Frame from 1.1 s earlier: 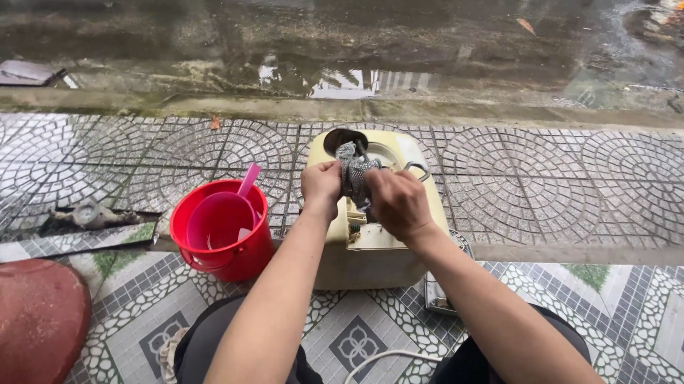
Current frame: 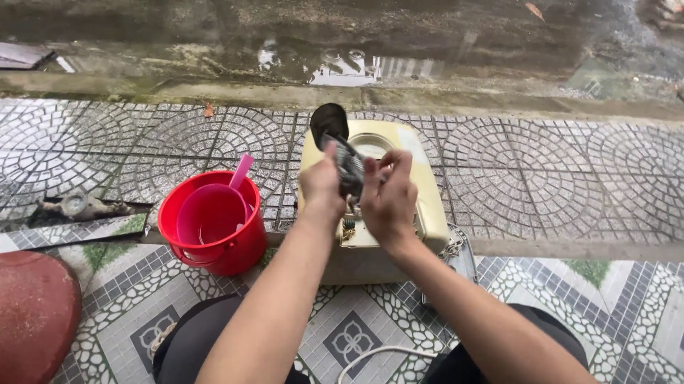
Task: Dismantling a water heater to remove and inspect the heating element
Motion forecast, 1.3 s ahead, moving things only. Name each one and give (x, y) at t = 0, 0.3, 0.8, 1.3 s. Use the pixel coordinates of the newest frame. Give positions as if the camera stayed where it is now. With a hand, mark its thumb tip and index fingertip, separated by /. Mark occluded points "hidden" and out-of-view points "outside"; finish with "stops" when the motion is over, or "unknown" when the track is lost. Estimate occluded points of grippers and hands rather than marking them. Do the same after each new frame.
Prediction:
metal heating element with dark oval flange: (344, 153) (346, 148) (351, 145) (335, 137)
silver mesh scouring cloth: (347, 169) (354, 169) (345, 156) (343, 154)
left hand: (344, 134)/(339, 158) (345, 137)/(336, 162) (333, 127)/(332, 146) (333, 118)/(336, 138)

